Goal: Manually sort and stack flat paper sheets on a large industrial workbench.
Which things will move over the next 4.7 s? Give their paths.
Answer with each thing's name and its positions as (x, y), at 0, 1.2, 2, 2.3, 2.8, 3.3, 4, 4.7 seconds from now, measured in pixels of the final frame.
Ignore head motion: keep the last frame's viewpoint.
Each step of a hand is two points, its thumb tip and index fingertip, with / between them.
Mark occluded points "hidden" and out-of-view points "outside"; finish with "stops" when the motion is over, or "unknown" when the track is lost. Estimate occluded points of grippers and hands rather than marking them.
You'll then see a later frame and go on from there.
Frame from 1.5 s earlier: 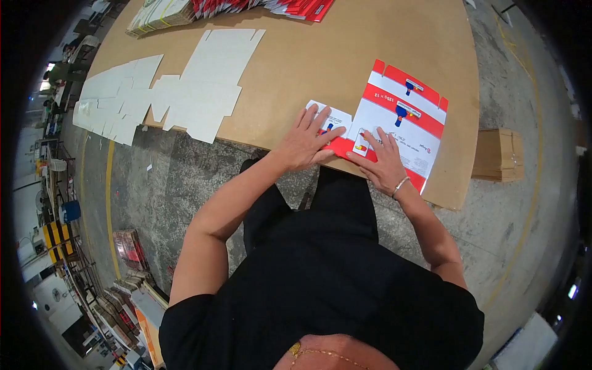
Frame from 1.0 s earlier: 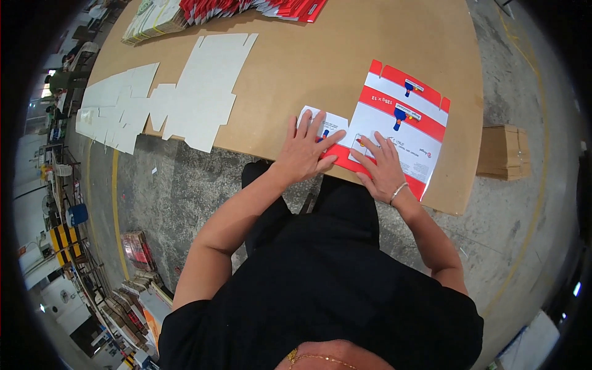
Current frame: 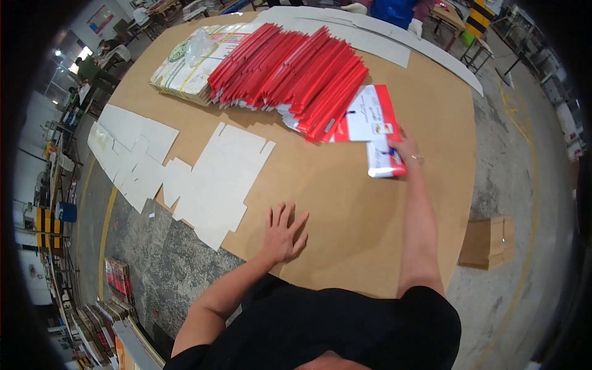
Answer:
red and white printed carton blank: (218, 185) (276, 218) (353, 252) (357, 262) (362, 263) (336, 246) (345, 243) (335, 255)
left hand: (304, 235)/(305, 213) (306, 258)/(298, 230) (318, 271)/(317, 263) (311, 289)/(327, 282) (320, 288)/(337, 277) (327, 307)/(333, 287) (289, 259)/(288, 246) (243, 254)/(228, 236)
right hand: (386, 140)/(397, 123) (322, 289)/(318, 262) (375, 283)/(393, 268) (333, 294)/(334, 287) (336, 300)/(335, 298) (345, 282)/(338, 271) (336, 286)/(332, 270) (324, 283)/(321, 262)

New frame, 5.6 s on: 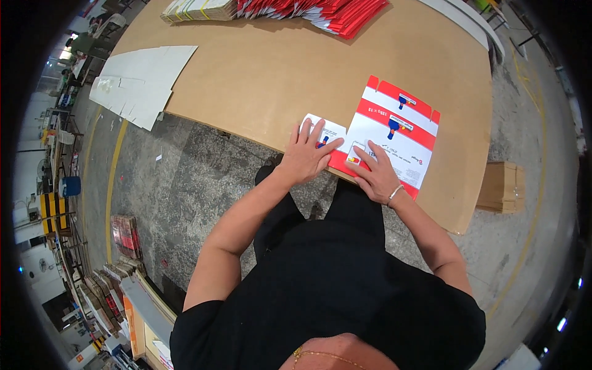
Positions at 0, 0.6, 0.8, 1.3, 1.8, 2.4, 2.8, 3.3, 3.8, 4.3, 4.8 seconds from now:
red and white printed carton blank: (388, 145) (430, 93) (418, 99) (377, 34) hidden hidden hidden hidden hidden hidden hidden
red and white printed carton blank: hidden hidden hidden hidden hidden hidden hidden hidden hidden (273, 89) (399, 160)
stack of flat white carton blanks: (145, 83) (145, 83) (145, 83) (145, 83) (145, 83) (145, 83) (169, 84) (182, 89) (229, 90) (242, 99) (242, 99)
left hand: (329, 158)/(340, 140) (310, 121)/(307, 99) (306, 125)/(304, 104) unknown
right hand: (357, 180)/(347, 164) (442, 127)/(449, 116) (448, 120)/(455, 100) (377, 35)/(389, 29) (370, 41)/(370, 38) (262, 123)/(251, 104) (269, 133)/(254, 112) (262, 133)/(247, 112) (283, 162)/(256, 147) (326, 138)/(307, 116) (424, 224)/(429, 213)

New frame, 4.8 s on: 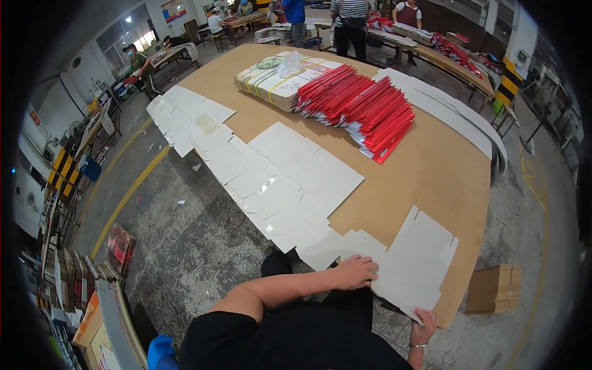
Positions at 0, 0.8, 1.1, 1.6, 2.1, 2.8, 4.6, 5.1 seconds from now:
red and white printed carton blank: (398, 264) (407, 268) (416, 280) (389, 240) (411, 267) (390, 247) (410, 260) (410, 262)
left hand: (366, 287)/(376, 276) (363, 284)/(385, 271) (367, 304)/(394, 287) (332, 299)/(338, 273) (356, 263)/(360, 259) (343, 258)/(347, 249) (358, 257)/(372, 245) (360, 261)/(373, 249)
right hand: (412, 321)/(418, 311) (385, 297)/(388, 287) (389, 301)/(384, 302) (379, 278)/(378, 260) (403, 290)/(415, 270) (382, 280)/(391, 256) (378, 283)/(372, 270) (377, 286)/(370, 273)

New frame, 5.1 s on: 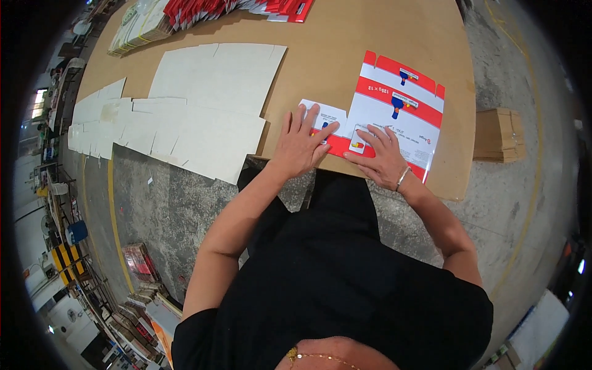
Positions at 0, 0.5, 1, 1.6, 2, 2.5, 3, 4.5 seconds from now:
red and white printed carton blank: (390, 125) (392, 119) (392, 115) (393, 122) (392, 110) (411, 51) (344, 4) hidden
left hand: (326, 145)/(336, 124) (342, 148)/(342, 121) (348, 133)/(352, 108) (347, 122)/(350, 101) (329, 106)/(325, 87) (325, 135)/(330, 115) (327, 135)/(333, 116) (316, 137)/(325, 121)
right hand: (361, 165)/(345, 154) (364, 162)/(350, 146) (361, 159)/(351, 138) (357, 164)/(346, 146) (373, 157)/(356, 141) (450, 90)/(448, 78) (342, 15)/(354, 0) (344, 85)/(343, 72)

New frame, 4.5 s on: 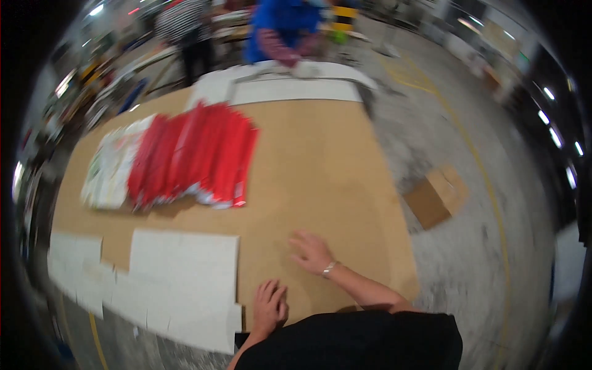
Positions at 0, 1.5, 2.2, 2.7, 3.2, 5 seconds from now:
left hand: (285, 303)/(288, 291) (284, 296)/(286, 284) (281, 301)/(280, 290) (281, 335)/(284, 338) (284, 349)/(284, 352) unknown
right hand: (294, 254)/(289, 243) (294, 252)/(285, 236) (288, 248)/(281, 233) (283, 253)/(279, 240) (294, 260)/(287, 252) (268, 289)/(259, 281)

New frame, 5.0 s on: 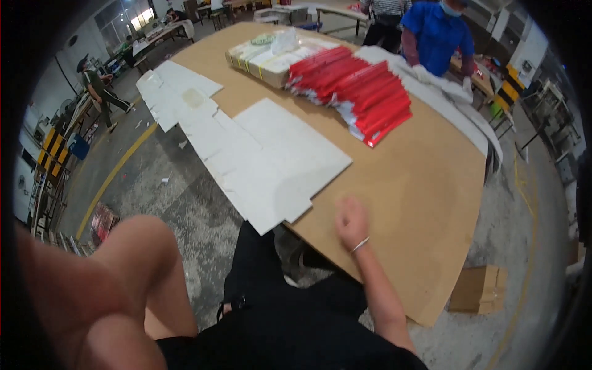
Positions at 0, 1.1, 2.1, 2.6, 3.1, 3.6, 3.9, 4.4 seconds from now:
red and white printed carton blank: hidden (368, 242) (392, 249) (388, 249) (411, 285) (381, 236) (384, 242) (393, 252)
right hand: (340, 218)/(340, 205) (378, 299)/(380, 288) (352, 271)/(357, 267) (350, 274)/(355, 269) (383, 302)/(383, 297) (359, 273)/(363, 252) (351, 270)/(355, 250) (362, 281)/(367, 264)

